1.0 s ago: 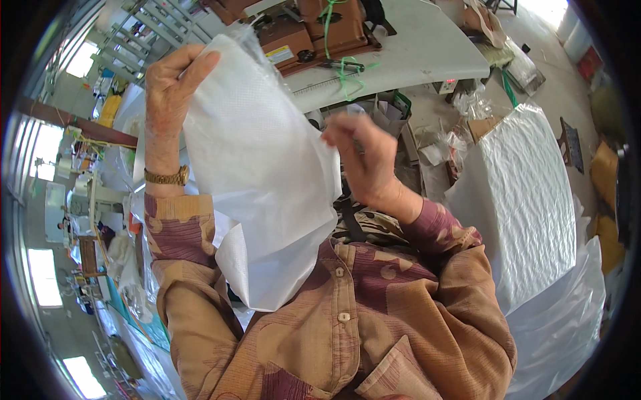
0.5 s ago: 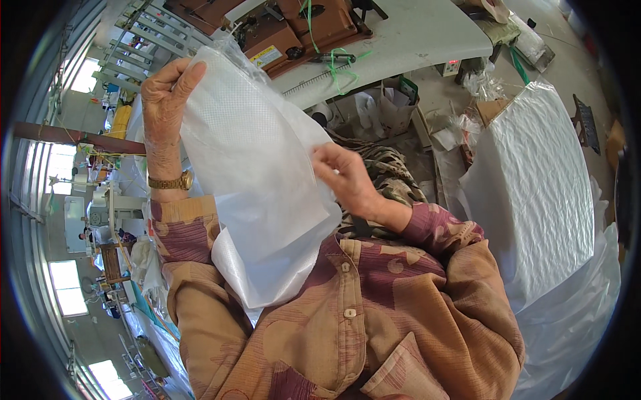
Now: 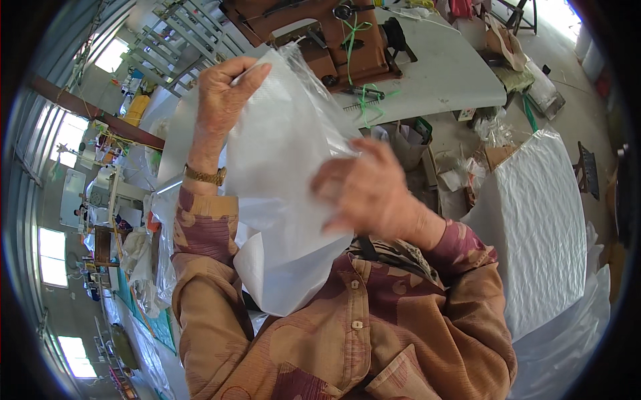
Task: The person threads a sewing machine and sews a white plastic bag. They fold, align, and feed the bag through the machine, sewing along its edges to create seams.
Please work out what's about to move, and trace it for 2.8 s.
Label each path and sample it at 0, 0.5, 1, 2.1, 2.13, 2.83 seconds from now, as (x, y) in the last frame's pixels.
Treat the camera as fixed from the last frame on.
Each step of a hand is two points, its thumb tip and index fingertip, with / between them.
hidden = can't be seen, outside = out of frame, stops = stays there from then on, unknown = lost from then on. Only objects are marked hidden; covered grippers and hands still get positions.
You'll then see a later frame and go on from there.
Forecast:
left hand: (269, 66)/(265, 74) (268, 78)/(268, 84) (285, 90)/(283, 98) (297, 64)/(290, 75) (294, 61)/(288, 71) (301, 70)/(280, 86)
right hand: (333, 218)/(327, 190) (347, 188)/(353, 179) (291, 109)/(299, 122) (338, 144)/(337, 114) (342, 149)/(340, 121) (308, 83)/(326, 99)

